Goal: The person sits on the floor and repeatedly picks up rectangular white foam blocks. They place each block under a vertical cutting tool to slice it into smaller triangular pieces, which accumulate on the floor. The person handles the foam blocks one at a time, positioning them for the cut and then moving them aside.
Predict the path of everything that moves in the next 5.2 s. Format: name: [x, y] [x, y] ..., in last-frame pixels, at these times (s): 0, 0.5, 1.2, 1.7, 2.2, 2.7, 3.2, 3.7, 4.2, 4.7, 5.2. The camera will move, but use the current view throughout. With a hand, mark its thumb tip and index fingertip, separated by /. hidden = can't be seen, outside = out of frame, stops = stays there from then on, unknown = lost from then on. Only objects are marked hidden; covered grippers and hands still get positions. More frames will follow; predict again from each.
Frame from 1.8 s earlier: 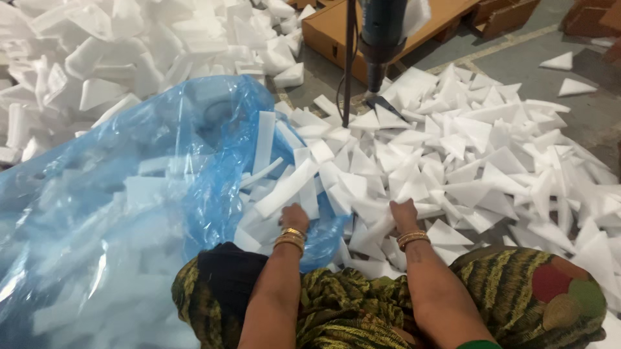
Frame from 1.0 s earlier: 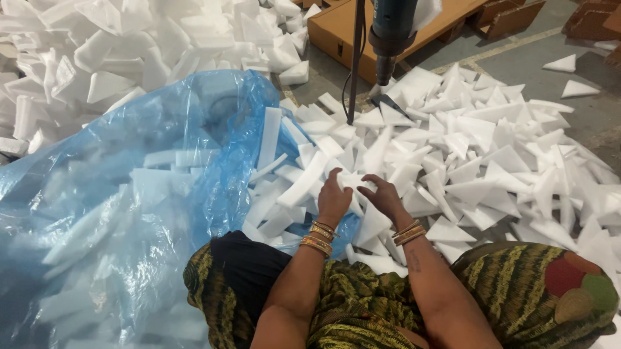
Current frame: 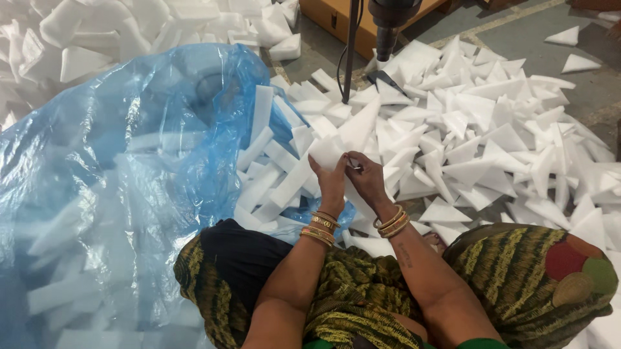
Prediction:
long white foam strip: [326, 152] [340, 187] [334, 181] [338, 188] [344, 176] [367, 119] [349, 176] [328, 181] [300, 166] [306, 158] [313, 182]
white foam triangle: [336, 151] [350, 147] [358, 148] [353, 166] [362, 157] [386, 105] [362, 148] [340, 153] [324, 169] [334, 173] [336, 189]
white foam triangle: hidden hidden hidden hidden hidden hidden hidden hidden [362, 177] [369, 182] [367, 137]
left hand: [345, 157]/[312, 151] [313, 148]/[316, 140] [322, 144]/[330, 145] [328, 147]/[338, 142] [333, 140]/[349, 140] [356, 78]/[367, 77] [340, 129]/[346, 123] [314, 136]/[320, 126] [293, 143]/[296, 135] [298, 143]/[299, 131] [313, 152]/[310, 143]
right hand: [344, 164]/[348, 154] [369, 144]/[361, 135] [368, 145]/[369, 128] [360, 156]/[354, 144] [367, 152]/[360, 133] [390, 92]/[382, 78] [370, 139]/[364, 124] [345, 147]/[342, 127] [346, 160]/[342, 142] [360, 188]/[365, 178] [369, 145]/[370, 135]

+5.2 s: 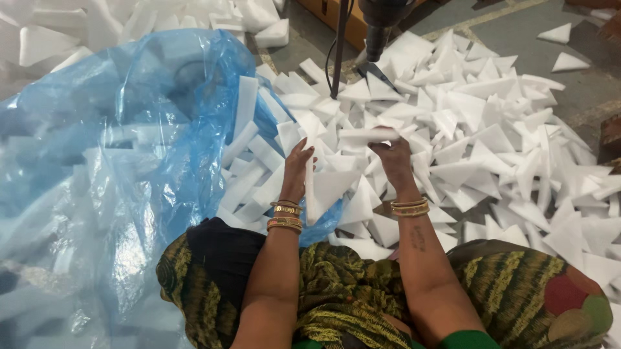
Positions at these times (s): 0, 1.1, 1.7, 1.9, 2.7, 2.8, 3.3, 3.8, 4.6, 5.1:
long white foam strip: [310, 179] [327, 173] [344, 155] [357, 120] [339, 171] [338, 170] [333, 176] [338, 161] [358, 172] [362, 171]
white foam triangle: [332, 187] [344, 190] [363, 175] [377, 141] [358, 188] [358, 188] [362, 196] [328, 196] [347, 181] [349, 180]
white foam triangle: [369, 136] [344, 151] [362, 136] [378, 100] [354, 148] [353, 147] [348, 137] [376, 131] [366, 151] [372, 151]
left hand: [311, 149]/[307, 138] [324, 151]/[323, 135] [339, 132]/[342, 120] [352, 89]/[362, 88] [335, 145]/[333, 125] [338, 147]/[332, 126] [330, 151]/[342, 135] [333, 154]/[346, 156] [349, 171]/[345, 137] [350, 169]/[348, 138]
right hand: [370, 145]/[372, 134] [360, 160]/[351, 140] [374, 139]/[368, 121] [390, 100]/[384, 83] [364, 148]/[359, 124] [363, 149]/[358, 125] [404, 124]/[390, 108] [392, 131]/[387, 112] [368, 137]/[359, 130] [369, 133]/[361, 129]

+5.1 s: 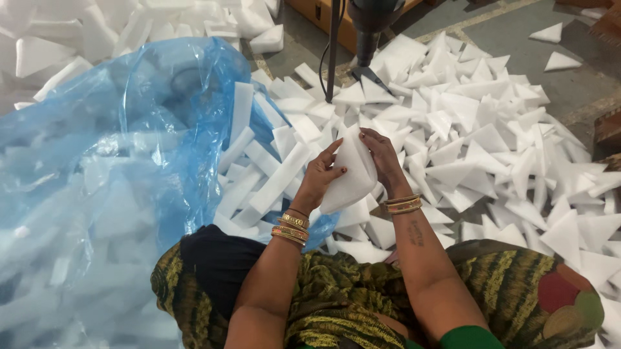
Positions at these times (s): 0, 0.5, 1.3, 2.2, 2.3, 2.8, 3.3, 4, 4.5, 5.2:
long white foam strip: [357, 173] [357, 112] [349, 172] [336, 172] [332, 168] [312, 158] [343, 160] [351, 160] [354, 149] [362, 119]
white foam triangle: [344, 182] [344, 122] [339, 179] [327, 182] [326, 176] [309, 169] [351, 147] [357, 150] [361, 141] [372, 111]
white foam triangle: [367, 153] [369, 98] [357, 155] [344, 152] [339, 148] [323, 141] [330, 171] [339, 173] [341, 162] [349, 131]
left hand: [345, 171]/[342, 140] [345, 106]/[346, 76] [340, 167]/[338, 136] [326, 171]/[325, 133] [320, 165]/[316, 128] [296, 147]/[294, 132] [328, 173]/[322, 135] [337, 171]/[331, 138] [340, 158]/[336, 128] [347, 126]/[344, 92]
right hand: [363, 135]/[355, 131] [372, 74]/[357, 80] [356, 138]/[347, 129] [344, 146]/[342, 124] [344, 150]/[342, 127] [340, 170]/[317, 157] [358, 139]/[350, 127] [361, 140]/[350, 130] [365, 129]/[353, 120] [377, 98]/[363, 87]

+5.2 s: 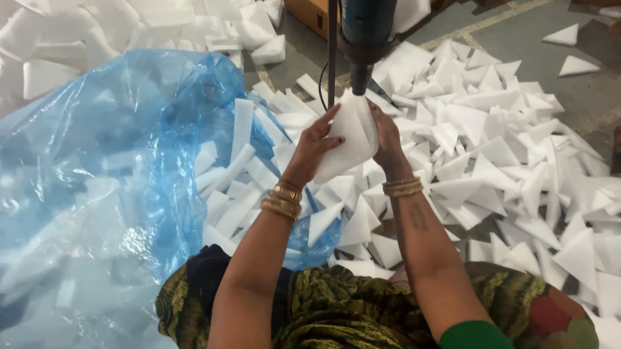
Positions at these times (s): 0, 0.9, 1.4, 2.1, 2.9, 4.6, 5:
long white foam strip: [359, 133] [353, 217] [357, 223] [358, 222] [355, 226] [170, 81] hidden
white foam triangle: [345, 145] [345, 227] [349, 233] [351, 232] [349, 237] [166, 87] hidden
left hand: [343, 141]/[339, 106] [348, 225]/[344, 180] [355, 232]/[358, 188] [355, 230]/[359, 187] [357, 235]/[356, 188] [213, 130]/[204, 125] [261, 149]/[258, 139]
right hand: [373, 110]/[359, 98] [366, 191]/[351, 175] [372, 185]/[351, 186] [376, 183]/[361, 187] [368, 186]/[351, 175] [361, 183]/[359, 179] [352, 204]/[354, 198]

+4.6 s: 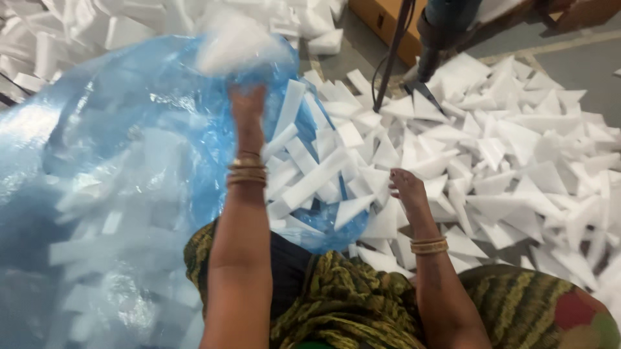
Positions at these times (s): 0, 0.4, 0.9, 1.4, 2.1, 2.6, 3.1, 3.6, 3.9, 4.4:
long white foam strip: [315, 179] [315, 179] [315, 179] [326, 166] [359, 183] [364, 185] [360, 181] [366, 170] [373, 169] [391, 147]
white foam triangle: [384, 222] [384, 222] [384, 222] [383, 214] [378, 214] [394, 162] [356, 166] [367, 176] [390, 157] [393, 152]
left hand: [265, 97]/[257, 91] [305, 123]/[303, 113] [347, 211]/[335, 196] [315, 190]/[302, 169] [350, 186]/[345, 165] [359, 165]/[354, 155] [341, 159]/[355, 152] [351, 159]/[359, 159] [360, 165]/[361, 154] [367, 164]/[371, 137]
right hand: [394, 174]/[391, 171] [379, 195]/[381, 191] [380, 219]/[399, 195] [381, 216]/[398, 206] [384, 212]/[388, 204] [402, 168]/[415, 150] [372, 186]/[369, 170] [371, 187]/[373, 162] [394, 165]/[397, 147] [395, 159]/[399, 140]

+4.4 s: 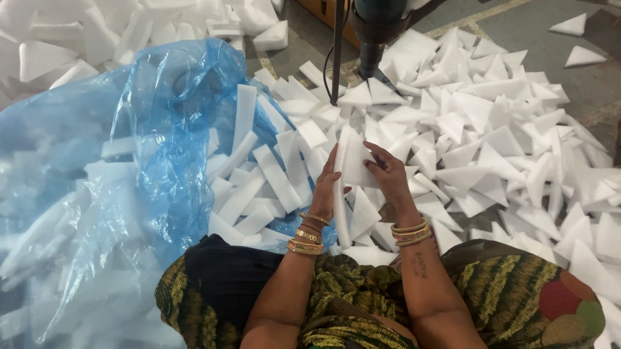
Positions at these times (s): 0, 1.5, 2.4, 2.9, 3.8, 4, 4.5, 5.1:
long white foam strip: [341, 186] [318, 208] [288, 191] [293, 194] [316, 217] [320, 212] [348, 132] [325, 200]
white foam triangle: [358, 163] [338, 169] [325, 194] [323, 204] [340, 222] [343, 220] [370, 152] [350, 210]
white foam triangle: [398, 189] [398, 189] [398, 189] [387, 189] [337, 189] [339, 184] [364, 113] [341, 175]
left hand: [337, 174]/[337, 145] [319, 164]/[316, 146] [292, 160]/[290, 144] [303, 163]/[298, 149] [328, 173]/[327, 155] [329, 171]/[331, 155] [346, 99]/[354, 94] [334, 159]/[333, 138]
right hand: [365, 164]/[366, 144] [348, 168]/[349, 145] [370, 222]/[355, 209] [399, 175]/[405, 165] [357, 172]/[354, 157] [358, 170]/[356, 154] [381, 101]/[377, 90] [358, 153]/[356, 131]

